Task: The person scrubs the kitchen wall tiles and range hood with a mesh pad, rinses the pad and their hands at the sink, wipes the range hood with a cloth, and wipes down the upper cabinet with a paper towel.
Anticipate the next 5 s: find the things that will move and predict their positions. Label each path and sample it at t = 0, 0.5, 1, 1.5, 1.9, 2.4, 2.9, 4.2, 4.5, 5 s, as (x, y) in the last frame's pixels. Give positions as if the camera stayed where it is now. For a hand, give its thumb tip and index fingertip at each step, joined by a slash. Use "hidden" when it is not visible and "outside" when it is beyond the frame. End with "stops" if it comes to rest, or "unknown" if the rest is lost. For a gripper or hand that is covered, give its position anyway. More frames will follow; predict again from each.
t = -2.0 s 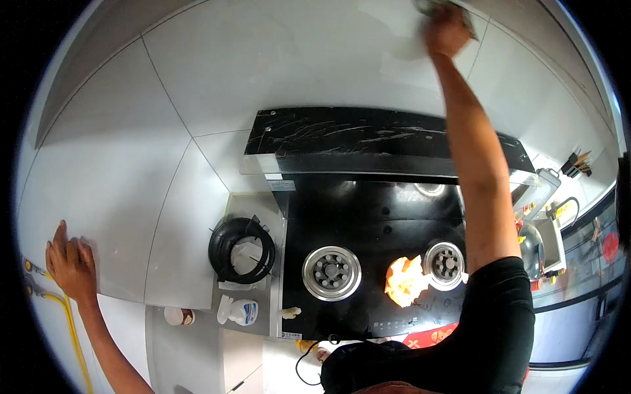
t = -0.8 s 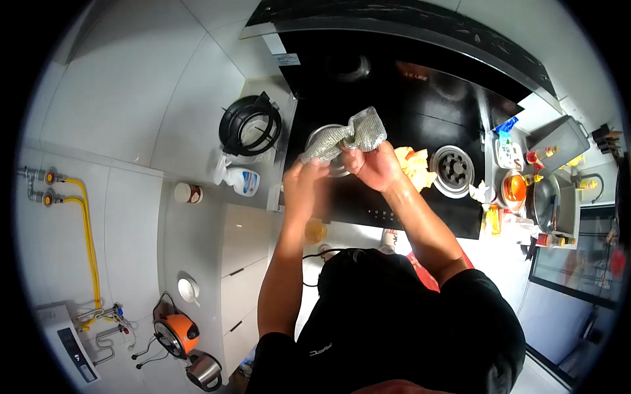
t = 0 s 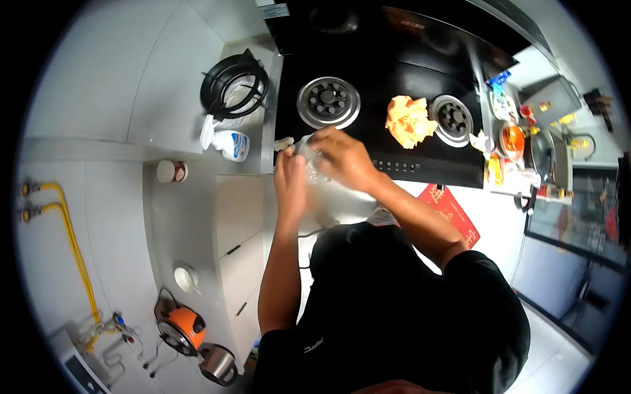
silver mesh scrubbing pad: (312, 162) (311, 168) (287, 124) (105, 67) hidden hidden hidden hidden hidden hidden
left hand: (296, 157)/(296, 152) (296, 157)/(294, 152) (185, 143)/(186, 139) unknown
right hand: (321, 157)/(318, 146) (308, 164)/(302, 159) (297, 109)/(288, 109) (95, 70)/(101, 82) unknown

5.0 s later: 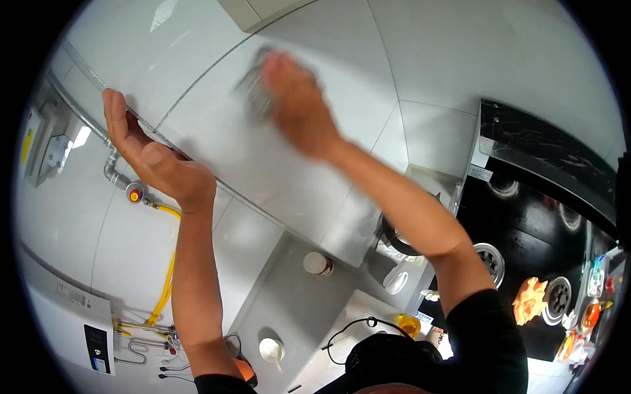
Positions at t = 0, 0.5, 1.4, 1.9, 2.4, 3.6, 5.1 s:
silver mesh scrubbing pad: (266, 84) (332, 50) (338, 63) (355, 52) (304, 143) (315, 46) (330, 81)
left hand: (138, 149)/(117, 90) (155, 140)/(127, 85) (155, 133)/(130, 85) (162, 134)/(133, 82) (159, 136)/(137, 83) (194, 109)/(148, 85) (178, 126)/(152, 79)
right hand: (272, 104)/(267, 75) (320, 81)/(317, 59) (338, 86)/(336, 85) (347, 70)/(346, 61) (307, 156)/(299, 134) (303, 59)/(309, 34) (323, 122)/(318, 112)

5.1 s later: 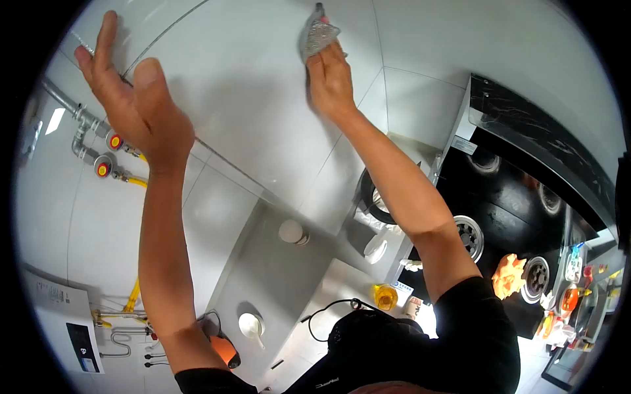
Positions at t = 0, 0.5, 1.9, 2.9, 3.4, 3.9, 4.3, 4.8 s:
silver mesh scrubbing pad: (319, 35) (251, 68) (328, 121) (354, 87) (321, 119) (321, 99) (366, 105) (379, 77)
left hand: (149, 64)/(128, 17) (139, 68)/(158, 47) (137, 62)/(145, 56) (144, 70)/(125, 40) (153, 62)/(130, 22) (149, 67)/(138, 22) (139, 71)/(131, 23) (103, 106)/(97, 94)
right hand: (309, 77)/(303, 67) (255, 110)/(260, 109) (321, 135)/(328, 115) (345, 107)/(345, 94) (323, 131)/(326, 102) (312, 118)/(322, 107) (354, 106)/(361, 95) (368, 77)/(365, 76)

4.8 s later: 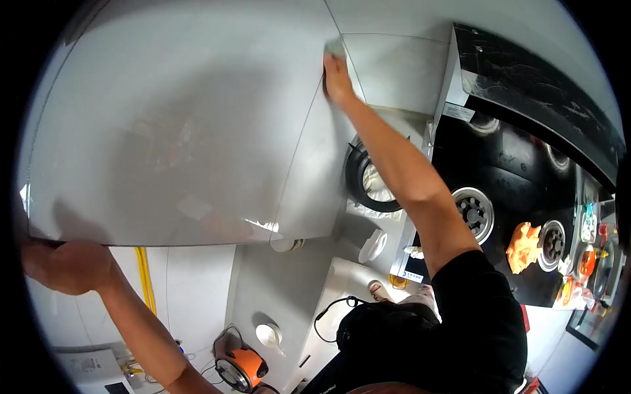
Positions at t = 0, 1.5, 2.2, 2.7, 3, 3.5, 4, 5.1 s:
silver mesh scrubbing pad: (335, 49) (345, 92) (350, 93) (277, 222) (294, 220) (302, 203) (291, 218) (281, 232)
left hand: (40, 235)/(33, 225) (59, 244)/(57, 253) (53, 236)/(49, 244) (54, 195)/(46, 199) (57, 177)/(47, 178) (61, 161)/(47, 162) (56, 157)/(42, 155) (41, 175)/(42, 167)
right hand: (321, 53)/(319, 52) (328, 97)/(326, 100) (336, 95)/(337, 113) (259, 242)/(281, 194) (275, 237)/(301, 199) (276, 232)/(297, 197) (271, 246)/(296, 205) (263, 256)/(277, 215)

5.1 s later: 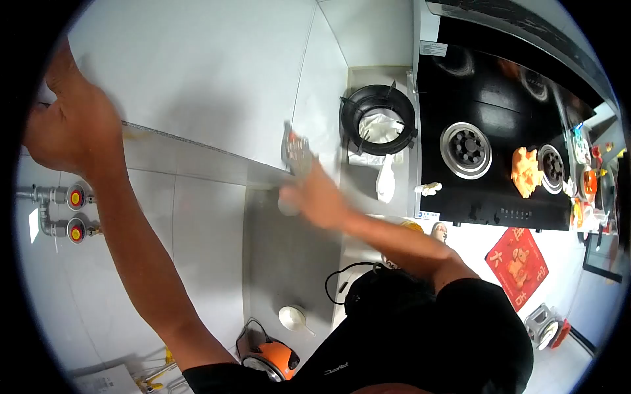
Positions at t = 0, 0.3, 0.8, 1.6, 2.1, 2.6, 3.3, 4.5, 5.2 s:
silver mesh scrubbing pad: (297, 153) (313, 90) (318, 136) (309, 132) (340, 146) (344, 139) (327, 150) (341, 124) (329, 95)
right hand: (282, 181)/(290, 139) (294, 117)/(303, 105) (293, 163)/(311, 135) (296, 155)/(311, 128) (329, 154)/(328, 157) (334, 142)/(329, 146) (322, 159)/(330, 145) (330, 128)/(335, 128) (315, 94)/(320, 95)

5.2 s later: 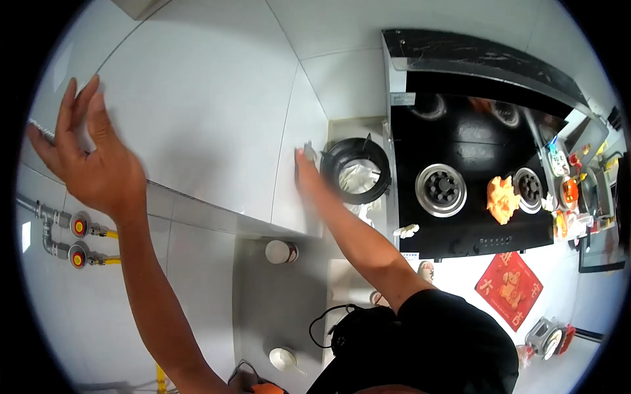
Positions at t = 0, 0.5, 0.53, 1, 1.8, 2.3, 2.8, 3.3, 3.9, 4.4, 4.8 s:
silver mesh scrubbing pad: (309, 152) (319, 169) (323, 169) (387, 188) (426, 231) (442, 173) outside outside outside outside (278, 8)
left hand: (102, 100)/(92, 83) (101, 98)/(92, 77) (101, 97)/(90, 76) (279, 193)/(233, 162) (421, 231)/(420, 220) (388, 201)/(379, 191) (178, 130)/(171, 115) (174, 122)/(171, 138) (187, 135)/(177, 154) (188, 137)/(178, 154) (187, 147)/(181, 165)
right hand: (296, 152)/(301, 151) (339, 150)/(307, 152) (343, 150)/(310, 151) (407, 172)/(382, 165) (448, 236)/(434, 214) (452, 177)/(446, 176) outside outside outside outside (286, 11)/(282, 11)

